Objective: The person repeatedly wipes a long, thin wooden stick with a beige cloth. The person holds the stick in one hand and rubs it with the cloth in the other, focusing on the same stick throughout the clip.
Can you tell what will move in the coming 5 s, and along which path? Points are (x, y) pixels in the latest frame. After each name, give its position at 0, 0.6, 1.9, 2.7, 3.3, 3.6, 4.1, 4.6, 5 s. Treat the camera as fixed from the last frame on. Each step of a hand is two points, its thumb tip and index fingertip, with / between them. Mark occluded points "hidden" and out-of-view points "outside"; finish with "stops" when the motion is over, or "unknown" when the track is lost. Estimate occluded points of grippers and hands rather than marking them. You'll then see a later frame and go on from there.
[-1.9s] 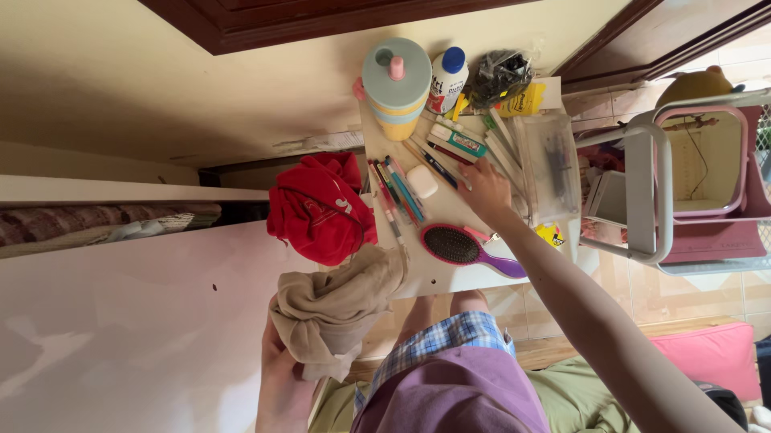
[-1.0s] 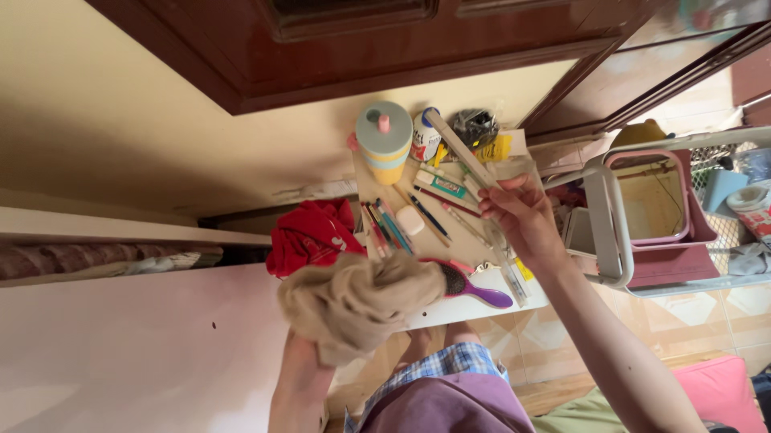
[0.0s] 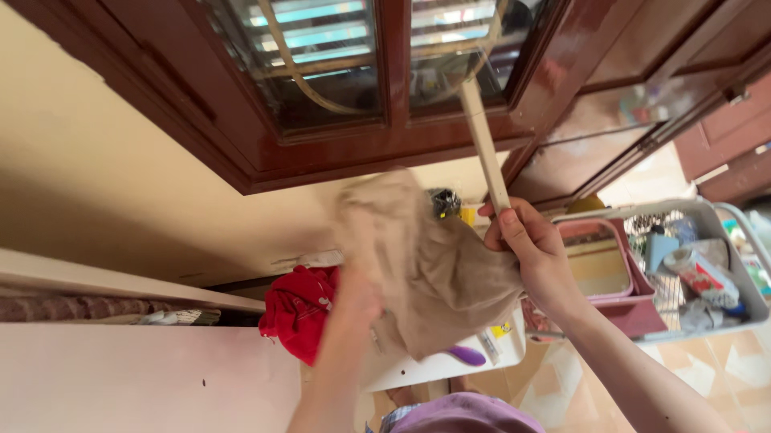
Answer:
beige cloth: (424, 267) (478, 232) (478, 231) (493, 233) (487, 231) (487, 233) (498, 238) (496, 237) (502, 238)
long thin wooden stick: (485, 147) (455, 171) (475, 186) (474, 179) (475, 179) (477, 179) (486, 182) (481, 179) (484, 174)
left hand: (397, 216)/(401, 202) (445, 159)/(463, 164) (421, 176)/(423, 165) (438, 177)/(428, 159) (437, 169)/(437, 168) (440, 171)/(442, 165) (437, 169)/(434, 157) (436, 167)/(432, 156) (437, 171)/(436, 165)
right hand: (505, 211)/(482, 214) (501, 207)/(493, 220) (527, 207)/(514, 215) (541, 196)/(534, 220) (539, 192)/(528, 218) (540, 194)/(526, 219) (543, 192)/(530, 216) (540, 190)/(527, 216) (544, 185)/(532, 213)

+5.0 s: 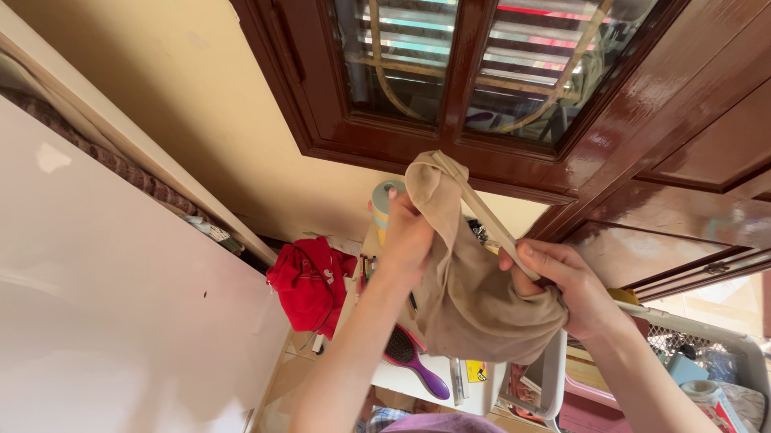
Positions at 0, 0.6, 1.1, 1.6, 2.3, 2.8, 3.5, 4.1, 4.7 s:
beige cloth: (472, 277) (473, 281) (462, 270) (462, 271) (460, 265) (466, 269) (464, 266) (468, 271) (462, 265)
long thin wooden stick: (487, 218) (492, 227) (476, 211) (479, 220) (477, 203) (479, 212) stops
left hand: (442, 195)/(445, 190) (448, 194)/(445, 190) (422, 187)/(429, 174) (431, 196)/(437, 194) (425, 196)/(427, 185) (437, 192)/(440, 187) (435, 192)/(441, 192) (441, 193)/(446, 193) (424, 186)/(432, 181)
right hand: (528, 246)/(508, 267) (529, 248)/(510, 270) (521, 249)/(505, 265) (509, 256)/(500, 246) (522, 247)/(508, 243) (519, 252)/(505, 246) (514, 255)/(505, 252) (515, 256)/(504, 255) (526, 256)/(508, 253)

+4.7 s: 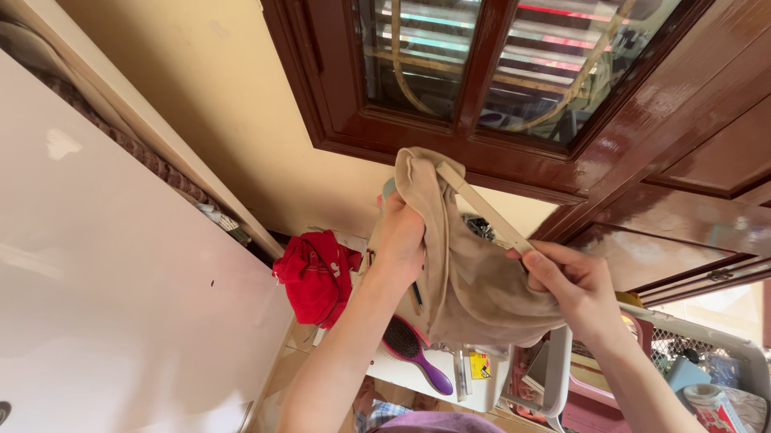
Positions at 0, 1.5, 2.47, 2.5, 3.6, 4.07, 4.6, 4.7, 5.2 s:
beige cloth: (467, 265) (470, 270) (465, 259) (462, 259) (490, 276) (480, 288) (490, 289) (483, 285) (479, 281)
long thin wooden stick: (487, 212) (489, 216) (493, 222) (492, 222) (474, 208) (459, 196) (467, 190) stops
left hand: (432, 184)/(440, 179) (452, 199)/(453, 193) (438, 186)/(449, 174) (437, 183)/(447, 173) (488, 227)/(489, 226) (480, 223)/(485, 222) (487, 226)/(487, 218) (480, 218)/(480, 216) (483, 217)/(482, 205)
right hand: (532, 258)/(513, 254) (519, 256)/(511, 252) (511, 257)/(513, 239) (509, 258)/(514, 238) (506, 253)/(521, 234) (517, 243)/(498, 258) (522, 246)/(507, 257) (522, 246)/(508, 258) (517, 247)/(505, 263)

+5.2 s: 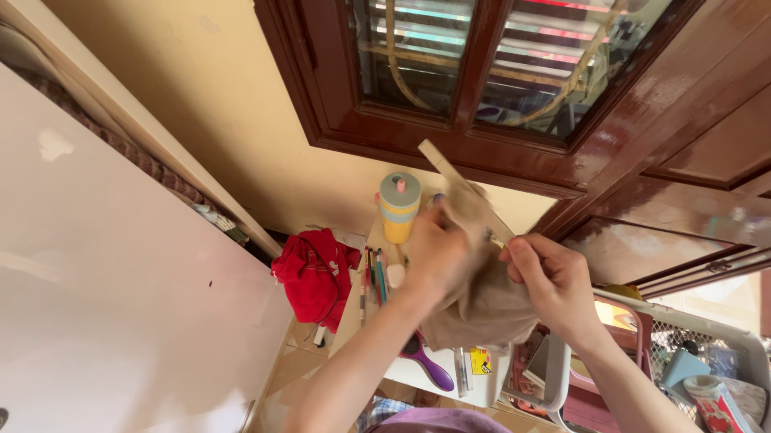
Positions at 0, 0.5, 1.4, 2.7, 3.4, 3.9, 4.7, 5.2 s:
beige cloth: (479, 279) (489, 280) (457, 257) (459, 253) (458, 260) (485, 286) (473, 268) (473, 277)
long thin wooden stick: (467, 192) (464, 185) (460, 197) (468, 202) (465, 198) (450, 191) (465, 189) (462, 185)
left hand: (482, 215)/(481, 203) (486, 214)/(485, 215) (433, 179)/(432, 173) (446, 180)/(452, 176) (421, 196)/(426, 181) (481, 223)/(480, 219) (467, 210)/(469, 196) (472, 222)/(480, 206)
right hand: (517, 245)/(506, 261) (519, 242)/(508, 257) (512, 246)/(494, 246) (511, 248)/(509, 263) (526, 227)/(510, 244) (518, 228)/(512, 260) (530, 229)/(527, 263) (520, 233)/(520, 262)

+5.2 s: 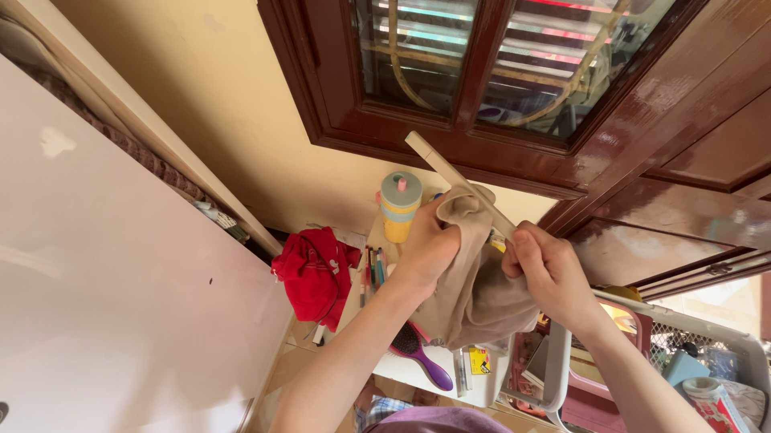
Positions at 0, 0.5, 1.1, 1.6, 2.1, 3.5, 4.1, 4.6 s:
beige cloth: (472, 277) (470, 273) (460, 289) (474, 276) (475, 280) (476, 281) (467, 264) (465, 259)
long thin wooden stick: (463, 185) (460, 190) (464, 192) (476, 182) (485, 229) (485, 227) (487, 227) (492, 230)
left hand: (473, 222)/(481, 206) (447, 197)/(455, 192) (455, 197)/(454, 188) (458, 199)/(450, 218) (434, 211)/(445, 211) (446, 210)/(444, 199) (444, 191)/(451, 189) (442, 196)/(449, 197)
right hand: (520, 234)/(520, 263) (518, 239)/(517, 269) (517, 229)/(533, 269) (532, 219)/(517, 219) (555, 199)/(542, 230) (525, 238)/(500, 257) (513, 253)/(506, 242) (511, 253)/(509, 236)

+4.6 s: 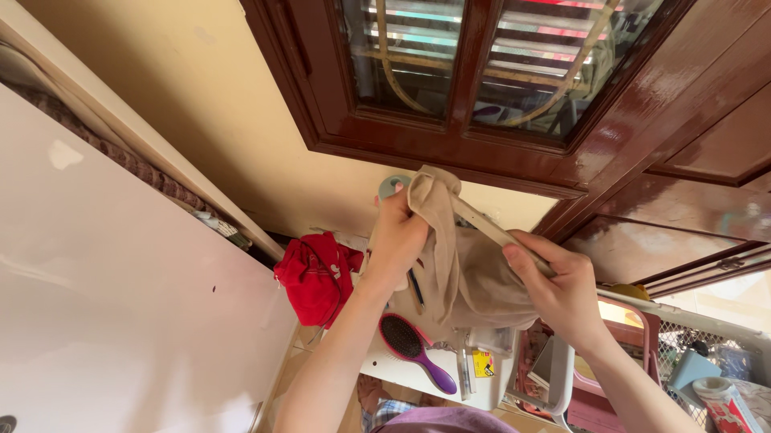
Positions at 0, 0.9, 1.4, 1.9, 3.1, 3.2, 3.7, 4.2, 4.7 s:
beige cloth: (465, 260) (468, 262) (464, 262) (467, 273) (452, 279) (463, 292) (352, 302) (275, 328) (269, 328)
long thin wooden stick: (492, 230) (495, 232) (494, 234) (497, 229) (490, 216) (469, 210) (452, 231) (437, 312) (427, 329)
left hand: (440, 198)/(447, 198) (451, 209)/(449, 186) (436, 197)/(449, 189) (447, 205)/(442, 180) (399, 228)/(416, 211) (437, 295)/(446, 237) (327, 293)/(328, 271) (229, 325)/(237, 310) (229, 319)/(240, 303)
right hand: (511, 253)/(509, 235) (509, 249)/(503, 229) (506, 252)/(503, 225) (518, 248)/(510, 236) (518, 243)/(513, 225) (501, 240)/(497, 224) (475, 260)/(472, 244) (457, 326)/(454, 321) (445, 340)/(447, 338)

